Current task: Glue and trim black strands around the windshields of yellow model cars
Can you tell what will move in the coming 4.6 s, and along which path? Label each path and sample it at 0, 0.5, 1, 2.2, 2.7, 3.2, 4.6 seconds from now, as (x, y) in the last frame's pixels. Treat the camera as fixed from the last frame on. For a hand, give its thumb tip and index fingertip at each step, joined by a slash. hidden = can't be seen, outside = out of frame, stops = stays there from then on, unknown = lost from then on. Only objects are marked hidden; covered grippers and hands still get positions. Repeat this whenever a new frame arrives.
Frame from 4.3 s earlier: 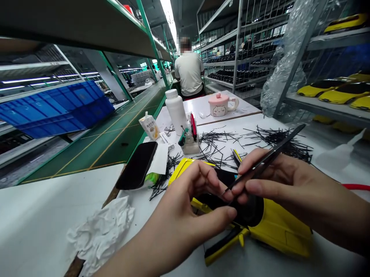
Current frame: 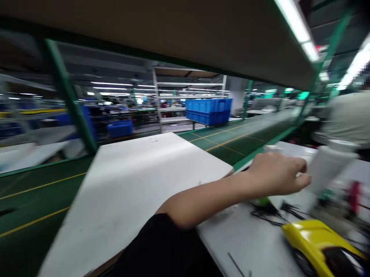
left hand: (310, 179)/(300, 178) (354, 227)/(365, 230) outside outside outside (342, 275)/outside outside

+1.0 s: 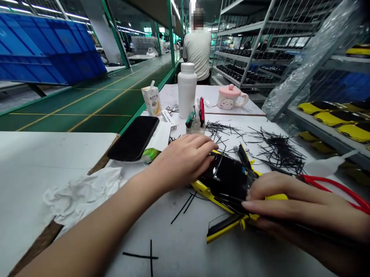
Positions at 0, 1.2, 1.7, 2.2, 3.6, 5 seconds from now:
black tweezers: (292, 224) (285, 203) (278, 189) (295, 195) hidden hidden
left hand: (213, 156)/(215, 151) (213, 156)/(220, 148) (204, 186)/(225, 151) (204, 184)/(238, 159) (212, 183)/(218, 194) unknown
right hand: (260, 223)/(244, 215) (244, 189)/(244, 202) (245, 191)/(244, 201) (247, 202)/(251, 203) unknown

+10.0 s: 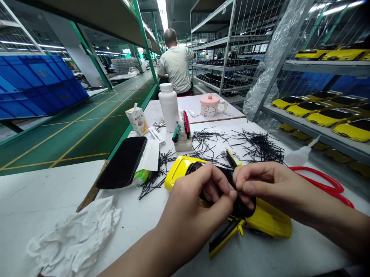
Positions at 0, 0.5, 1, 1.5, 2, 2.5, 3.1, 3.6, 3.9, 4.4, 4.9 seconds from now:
thin black strand: (238, 192) (237, 192) (238, 191) (239, 192) (236, 194) (238, 199) (229, 199) (228, 199) (232, 200) (215, 199) (220, 213)
left hand: (234, 191)/(224, 201) (233, 194)/(223, 203) (233, 193)/(224, 202) (234, 192)/(224, 201) (235, 198)/(229, 202) (232, 205)/(230, 213) (204, 212)/(211, 202) (204, 200)/(213, 197) (207, 194)/(214, 205) (208, 196)/(208, 194) (212, 197)/(205, 190)
right hand: (240, 191)/(239, 196) (241, 191)/(240, 195) (240, 190)/(238, 195) (238, 191)/(238, 191) (235, 193)/(239, 201) (236, 198)/(242, 208) (249, 204)/(255, 212) (248, 201)/(254, 209) (249, 202)/(253, 210) (224, 204)/(219, 208) (232, 214)/(232, 221)

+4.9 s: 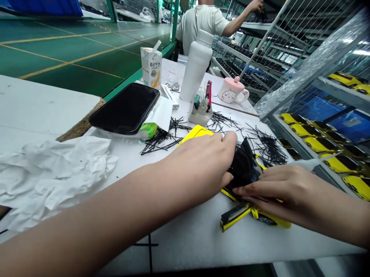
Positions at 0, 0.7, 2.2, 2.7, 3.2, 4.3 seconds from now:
thin black strand: (231, 189) hidden hidden (249, 164) stops
left hand: (225, 173)/(226, 163) (223, 180)/(236, 174) (240, 168)/(234, 165) (237, 168)/(234, 163) (238, 167)/(232, 159) (249, 160)/(233, 157)

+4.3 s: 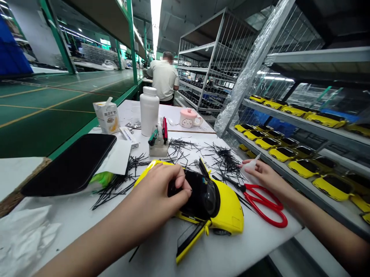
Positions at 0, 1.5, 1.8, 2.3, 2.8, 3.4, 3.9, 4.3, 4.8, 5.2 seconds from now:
black tweezers: (241, 199) (241, 199) (241, 199) (241, 199) (241, 199) (253, 162) (240, 184) (239, 185) (239, 178) (249, 215)
small translucent glue bottle: (250, 165) (202, 221) (206, 219) (253, 152) (250, 172) stops
thin black strand: (191, 191) hidden hidden (184, 191) (196, 198) (193, 204) (194, 204) (194, 205) hidden hidden
left hand: (191, 187)/(175, 190) (178, 194)/(173, 200) (180, 192)/(173, 199) (177, 190)/(172, 195) (188, 202)/(183, 208) (185, 206)/(180, 208) (186, 205)/(180, 205) (187, 205)/(179, 206) (173, 189)/(167, 188) (178, 203)/(184, 192)
right hand: (246, 164)/(248, 161) (196, 223)/(199, 228) (198, 221)/(200, 226) (248, 151)/(245, 143) (260, 172)/(270, 162) (245, 171)/(244, 168) (223, 195)/(225, 190) (222, 195)/(224, 190) (220, 202)/(217, 202) (221, 227)/(208, 229)

